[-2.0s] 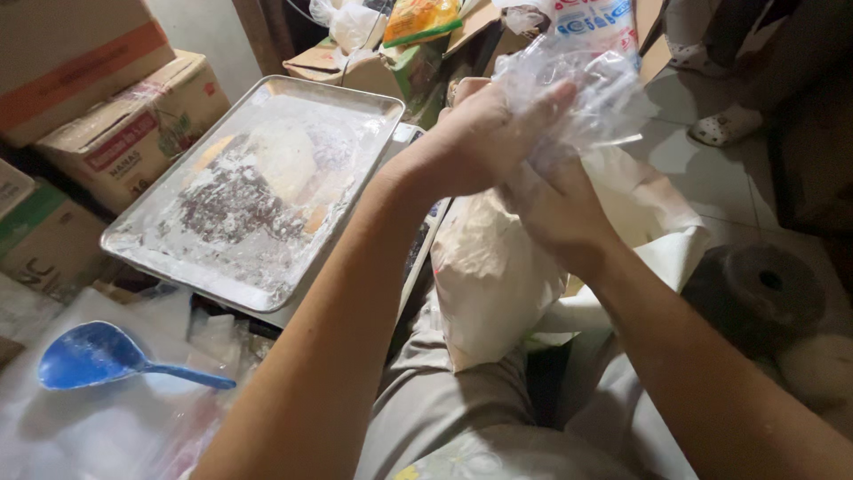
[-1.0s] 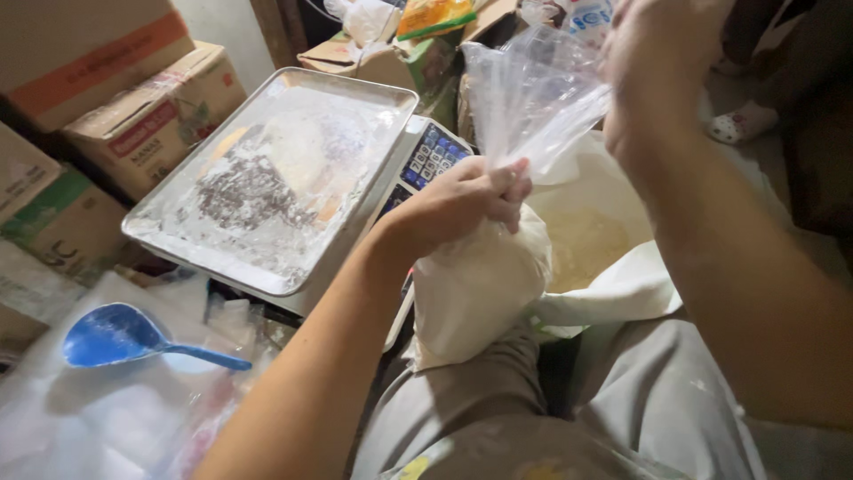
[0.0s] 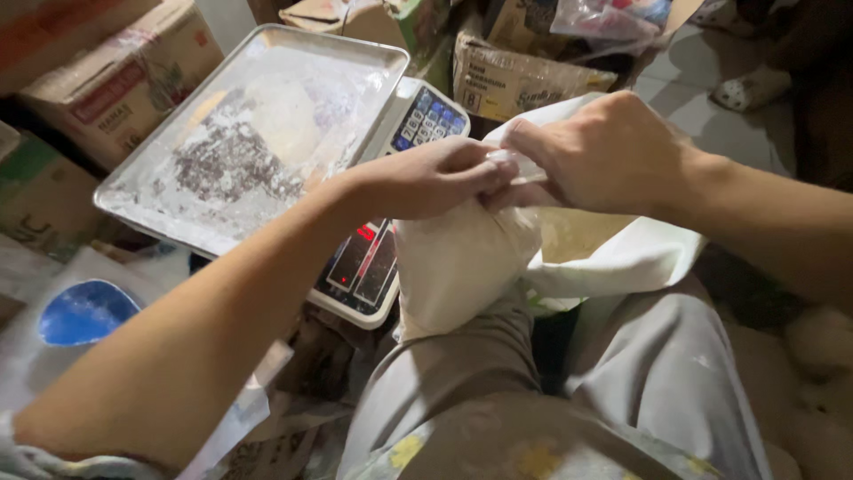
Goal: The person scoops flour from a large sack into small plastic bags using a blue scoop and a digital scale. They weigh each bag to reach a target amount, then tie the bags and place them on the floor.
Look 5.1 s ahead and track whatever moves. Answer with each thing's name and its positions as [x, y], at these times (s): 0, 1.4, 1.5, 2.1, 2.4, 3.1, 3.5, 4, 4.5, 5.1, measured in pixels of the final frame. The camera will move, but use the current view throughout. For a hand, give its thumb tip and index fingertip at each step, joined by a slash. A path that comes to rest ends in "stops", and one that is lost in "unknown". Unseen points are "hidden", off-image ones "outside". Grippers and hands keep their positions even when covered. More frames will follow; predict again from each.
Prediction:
plastic bag filled with flour: [464, 260] [556, 223] [554, 213] [494, 187] [515, 173] [483, 211] [470, 215] [453, 241] [439, 233] [432, 245]
left hand: [509, 174]/[495, 201] [462, 156]/[450, 157] [433, 150]/[426, 162] [443, 159]/[447, 157] [471, 164]/[473, 153] [488, 144]/[484, 141] [461, 141]/[453, 150] [438, 153]/[430, 150] [429, 201]/[424, 159] [401, 167]/[325, 161]
right hand: [510, 200]/[528, 151] [497, 185]/[469, 182] [482, 191]/[455, 190] [439, 217]/[428, 224] [467, 184]/[476, 223] [517, 119]/[510, 150] [483, 112]/[468, 140] [425, 122]/[442, 151] [421, 178]/[426, 164] [423, 171]/[426, 167]

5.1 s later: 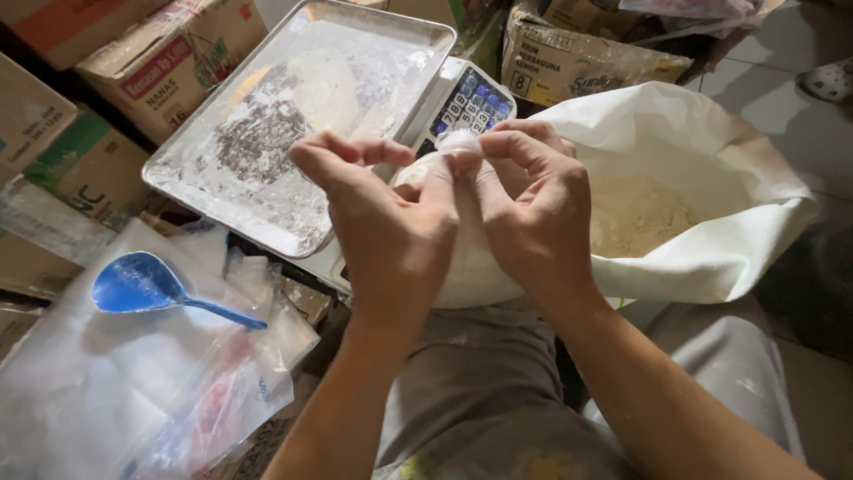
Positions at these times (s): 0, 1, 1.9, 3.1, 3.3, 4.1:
plastic bag filled with flour: [469, 240] [486, 235] [483, 248] [467, 243] stops
left hand: [441, 152]/[360, 142] [450, 169]/[447, 133] [434, 141]/[439, 156] [461, 179]/[462, 138] [462, 166]/[476, 143] [444, 175]/[478, 177]
right hand: [465, 157]/[469, 153] [496, 155]/[516, 91] [470, 187]/[465, 158] [457, 128]/[456, 180] [472, 129]/[474, 158] [477, 125]/[477, 178]

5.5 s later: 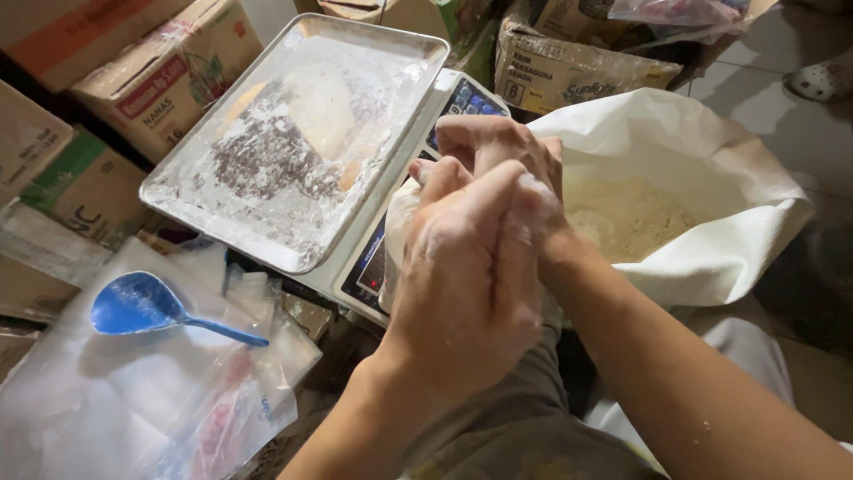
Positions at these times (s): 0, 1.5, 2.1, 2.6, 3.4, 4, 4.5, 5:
plastic bag filled with flour: [453, 233] outside outside outside outside outside outside hidden
left hand: [531, 207]/[527, 223] [668, 203]/[678, 190] outside [849, 455]/outside outside outside outside [852, 382]/[794, 389]
right hand: [423, 165]/[444, 157] outside outside outside outside outside outside outside/[850, 336]

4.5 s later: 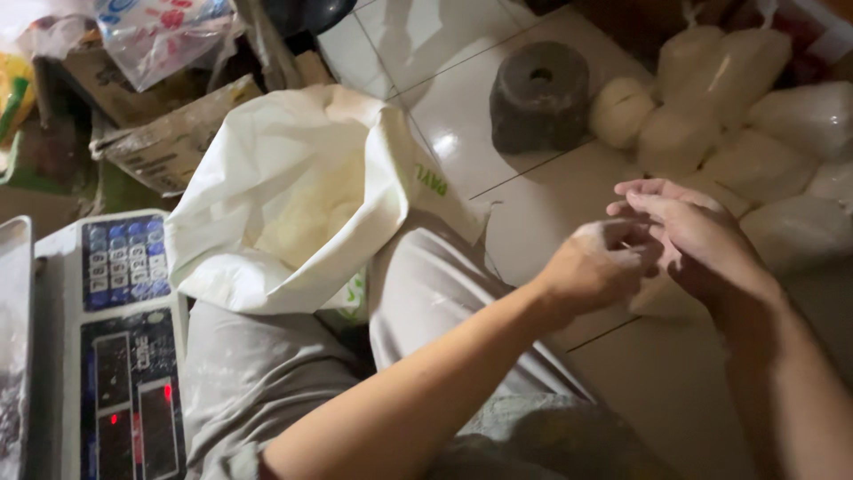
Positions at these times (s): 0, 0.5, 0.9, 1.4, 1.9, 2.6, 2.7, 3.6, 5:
left hand: [655, 247]/[654, 249] [471, 246]/[470, 268] [294, 329]/[303, 328] outside outside outside outside outside outside
right hand: [638, 197]/[625, 192] [498, 183]/[492, 186] [305, 295]/[302, 293] outside outside outside outside outside outside

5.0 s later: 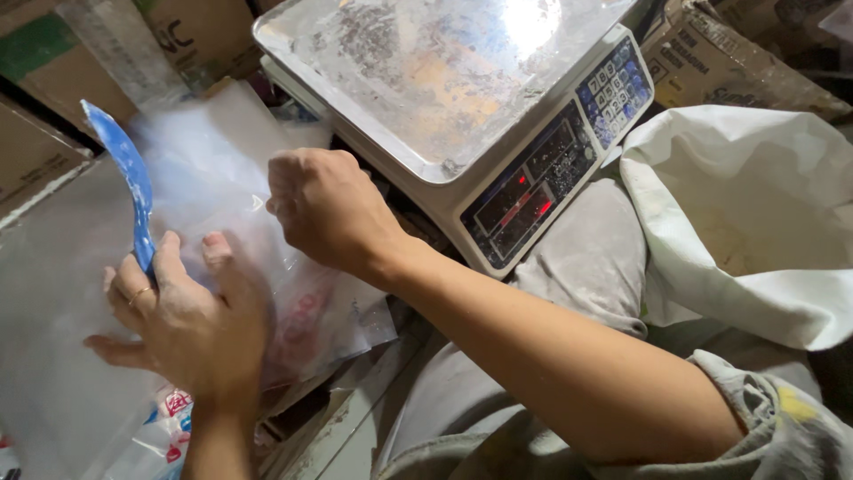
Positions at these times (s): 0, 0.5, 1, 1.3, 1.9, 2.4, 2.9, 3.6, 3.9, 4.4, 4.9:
blue plastic scoop: [131, 173] [133, 186] [104, 178] [99, 187] [102, 166] [186, 172] outside stops
empty clear plastic bag: [220, 200] [236, 192] [233, 149] [273, 116] [327, 92] [357, 84] [312, 90] [268, 139] [257, 144] [254, 96] [272, 93]
left hand: [216, 244]/[177, 244] [238, 240]/[178, 254] [210, 237]/[157, 236] [204, 246]/[152, 244] [176, 220]/[186, 227] [172, 161]/[228, 204] [198, 204]/[210, 199] [61, 208]/[97, 235] [6, 216]/[115, 218] [17, 275]/[6, 283] [116, 171]/[153, 213]
right hand: [274, 188]/[288, 201] [302, 191]/[307, 191] [326, 96]/[323, 94] [370, 26]/[344, 14] [483, 27]/outside [495, 21]/[477, 16] outside [257, 163]/[268, 99] [189, 276]/[173, 158] [257, 116]/[280, 131] [279, 123]/[316, 117]

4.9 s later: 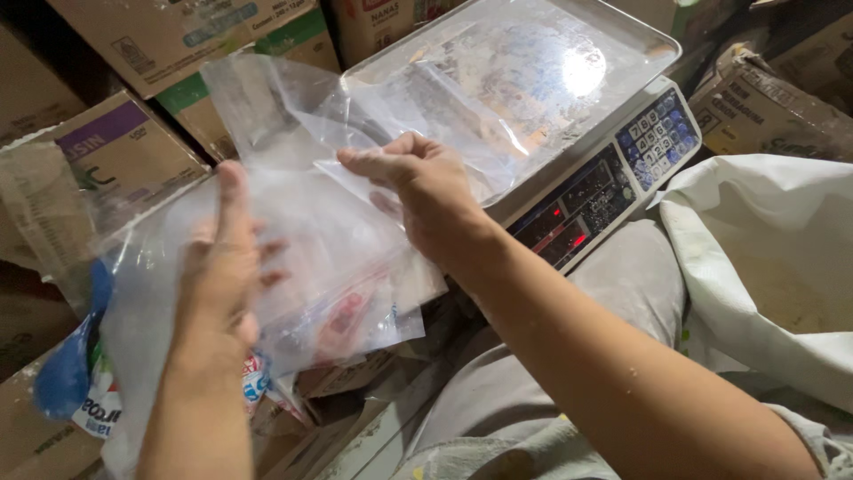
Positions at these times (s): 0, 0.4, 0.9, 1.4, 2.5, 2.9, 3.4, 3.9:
empty clear plastic bag: [353, 133] [314, 198] [291, 168] [254, 225] [414, 205] [446, 236] [481, 270] [541, 301]
left hand: [229, 188]/[247, 225] [235, 207]/[247, 216] [113, 168]/[146, 170] [108, 265]/[167, 268] [434, 164]/[411, 167] [500, 231]/[450, 246] [513, 248]/[507, 261] [562, 249]/[533, 262]
right hand: [355, 157]/[385, 154] [325, 251]/[322, 239] [408, 198]/[324, 262] [499, 127]/[401, 163] [455, 171]/[449, 169] [492, 201]/[469, 210] [507, 231]/[493, 240] [584, 226]/[540, 253]

